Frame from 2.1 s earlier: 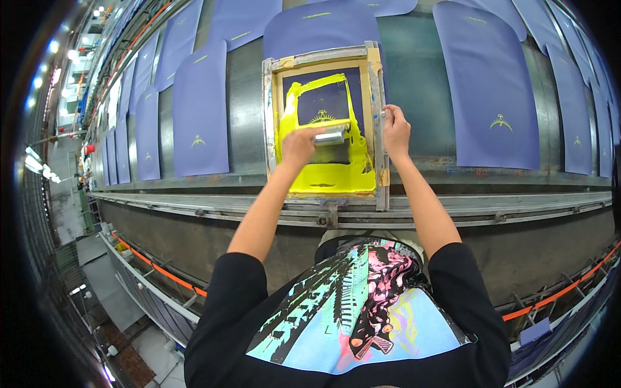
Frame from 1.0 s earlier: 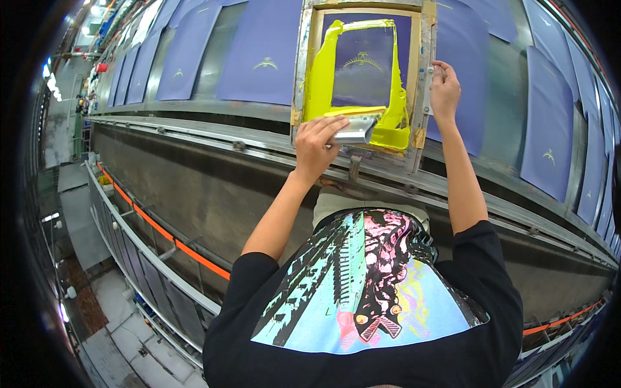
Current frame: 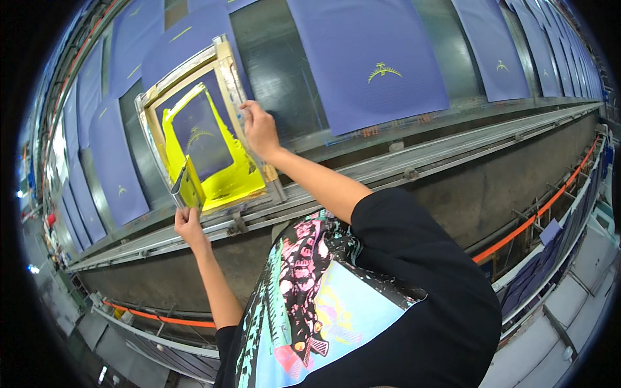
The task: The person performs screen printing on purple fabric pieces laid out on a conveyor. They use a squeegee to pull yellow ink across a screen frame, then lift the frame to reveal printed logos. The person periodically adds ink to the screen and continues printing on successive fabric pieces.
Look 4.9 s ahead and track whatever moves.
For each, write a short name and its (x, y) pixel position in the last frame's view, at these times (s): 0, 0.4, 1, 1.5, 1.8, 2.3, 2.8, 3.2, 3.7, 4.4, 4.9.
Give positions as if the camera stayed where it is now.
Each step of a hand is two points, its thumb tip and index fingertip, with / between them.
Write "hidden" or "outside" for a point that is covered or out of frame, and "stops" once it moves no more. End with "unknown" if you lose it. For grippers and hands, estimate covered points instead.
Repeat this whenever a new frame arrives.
screen printing frame with yellow ink: (206, 138) (199, 143) (188, 149) (188, 149) (188, 149) (188, 149) (188, 149) (187, 148) (190, 143) (189, 139) (194, 146)
metal-handled squeegee: (187, 187) (204, 206) (214, 211) (189, 212) (165, 215) (173, 224) (170, 193) (143, 168) (150, 129) (195, 176) (184, 196)
left hand: (193, 207)/(188, 216) (199, 227)/(198, 208) (212, 224)/(211, 209) (190, 232)/(184, 223) (174, 212)/(173, 209) (174, 230)/(158, 215) (173, 205)/(168, 199) (152, 176)/(146, 180) (157, 139)/(150, 138) (193, 193)/(194, 175) (181, 208)/(177, 197)
right hand: (247, 111)/(245, 107) (238, 118)/(236, 112) (286, 143)/(294, 123) (250, 210)/(243, 202) (201, 242)/(182, 235) (198, 224)/(180, 220) (187, 195)/(169, 176) (234, 113)/(235, 95) (236, 119)/(235, 100) (233, 105)/(232, 101) (240, 103)/(239, 103)

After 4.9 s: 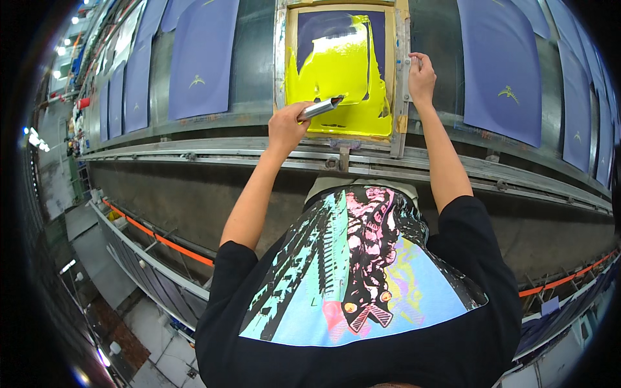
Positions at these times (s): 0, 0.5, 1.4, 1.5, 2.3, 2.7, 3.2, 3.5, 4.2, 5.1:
metal-handled squeegee: (318, 108) (343, 108) (343, 78) (344, 87) (347, 88) (342, 101) (348, 114) (341, 115) (343, 62) (347, 24)
left hand: (307, 118)/(311, 105) (335, 116)/(339, 106) (330, 81)/(343, 77) (330, 88)/(344, 84) (334, 88)/(346, 84) (335, 116)/(343, 100) (333, 123)/(348, 109) (327, 124)/(341, 111) (327, 67)/(337, 58) (331, 28)/(339, 24)

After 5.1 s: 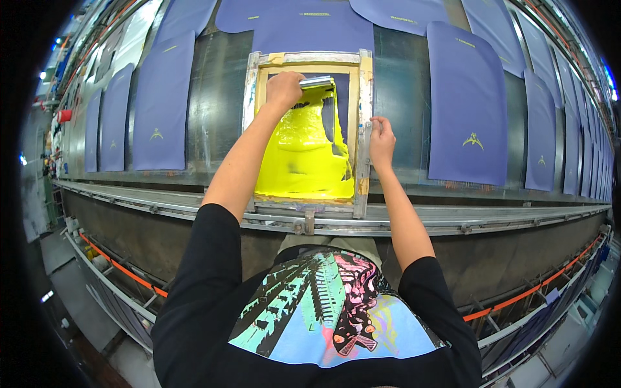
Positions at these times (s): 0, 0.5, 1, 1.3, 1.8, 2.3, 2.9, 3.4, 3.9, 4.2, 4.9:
screen printing frame with yellow ink: (307, 131) (308, 131) (297, 134) (321, 142) (362, 155) (346, 154) (350, 155) (350, 154) (351, 153) (371, 152) (370, 158)
metal-handled squeegee: (311, 84) (311, 166) (305, 173) (314, 179) (341, 202) (345, 126) (344, 158) (352, 156) (345, 193) (356, 194) (376, 198)
left hand: (296, 89)/(305, 84) (301, 170)/(312, 163) (294, 181)/(303, 170) (299, 189)/(310, 178) (327, 213)/(341, 203) (332, 133)/(343, 129) (330, 158)/(342, 152) (338, 158)/(349, 154) (335, 197)/(344, 191) (342, 208)/(357, 195) (368, 202)/(380, 195)
right hand: (376, 122)/(374, 122) (377, 118)/(375, 118) (367, 121)/(364, 119) (373, 135)/(367, 133) (409, 150)/(406, 148) (408, 150)/(405, 149) (412, 151)/(409, 150) (412, 152)/(409, 150) (409, 146)/(404, 144) (419, 138)/(415, 134) (440, 141)/(438, 138)

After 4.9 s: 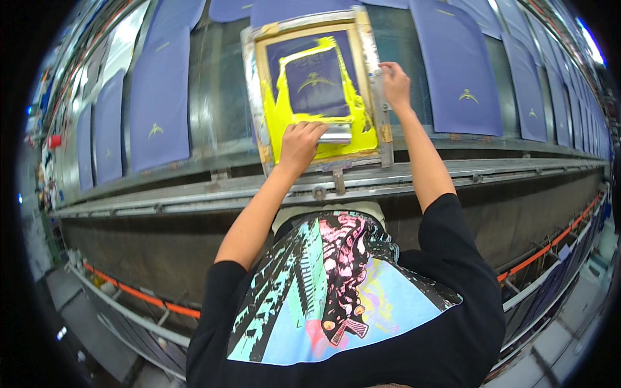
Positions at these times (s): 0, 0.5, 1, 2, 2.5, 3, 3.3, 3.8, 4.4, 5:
screen printing frame with yellow ink: (315, 92) (321, 101) (321, 105) (318, 102) (318, 101) (314, 110) (316, 102) (323, 98) (328, 113) (320, 113)
metal-handled squeegee: (329, 132) (326, 138) (321, 78) (320, 67) (329, 137) (329, 150) (325, 142) (311, 140) (322, 139) (326, 149)
left hand: (321, 139)/(333, 127) (311, 149)/(324, 134) (306, 83)/(316, 73) (305, 69)/(314, 65) (317, 142)/(327, 133) (316, 158)/(326, 146) (315, 149)/(323, 138) (302, 153)/(310, 138) (308, 151)/(317, 137) (313, 153)/(327, 144)
right hand: (391, 66)/(388, 65) (389, 82)/(387, 81) (386, 83)/(383, 83) (381, 85)/(379, 86) (386, 78)/(381, 80) (385, 81)/(380, 81) (382, 78)/(377, 78) (366, 87)/(362, 86) (378, 98)/(374, 96) (378, 101)/(375, 99)

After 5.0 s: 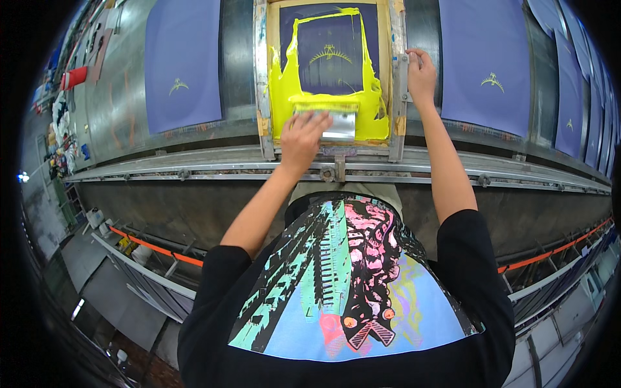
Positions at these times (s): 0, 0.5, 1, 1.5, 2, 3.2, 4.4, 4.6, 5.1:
screen printing frame with yellow ink: (330, 72) (329, 71) (328, 70) (330, 72) (317, 69) stops
metal-handled squeegee: (330, 122) (332, 55) (329, 18) (338, 102) (332, 116) (324, 28) (326, 101) (320, 83) (323, 92)
left hand: (313, 128)/(330, 115) (313, 59)/(327, 51) (310, 25)/(320, 18) (324, 104)/(339, 96) (315, 127)/(327, 108) (306, 35)/(317, 29) (313, 104)/(326, 98) (307, 81)/(319, 74) (309, 102)/(325, 89)
right hand: (412, 55)/(409, 54) (410, 57)/(405, 57) (407, 58)/(404, 59) (407, 58)/(402, 58) (404, 47)/(397, 46) (406, 56)/(402, 56) stops

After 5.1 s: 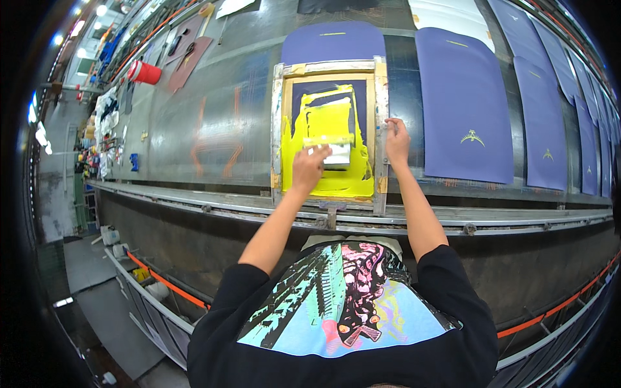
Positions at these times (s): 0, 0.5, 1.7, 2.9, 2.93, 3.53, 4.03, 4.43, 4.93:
screen printing frame with yellow ink: (329, 134) (325, 129) (291, 149) (263, 53) (247, 52) (157, 50) (130, 46) (108, 62) (105, 61)
metal-handled squeegee: (330, 153) (282, 164) (274, 205) (233, 91) (221, 91) (139, 77) (119, 64) (103, 79) (99, 75)
left hand: (319, 161)/(331, 150) (278, 162)/(279, 160) (269, 210)/(261, 202) (224, 95)/(229, 96) (212, 94)/(218, 95) (133, 80)/(141, 79) (114, 66)/(119, 65) (100, 81)/(104, 81) (96, 77)/(100, 77)
right hand: (391, 123)/(389, 122) (398, 118)/(394, 118) (372, 96)/(366, 91) (340, 4)/(335, 0) outside outside (152, 8)/(157, 5) (118, 31)/(121, 30) (115, 36)/(118, 34)

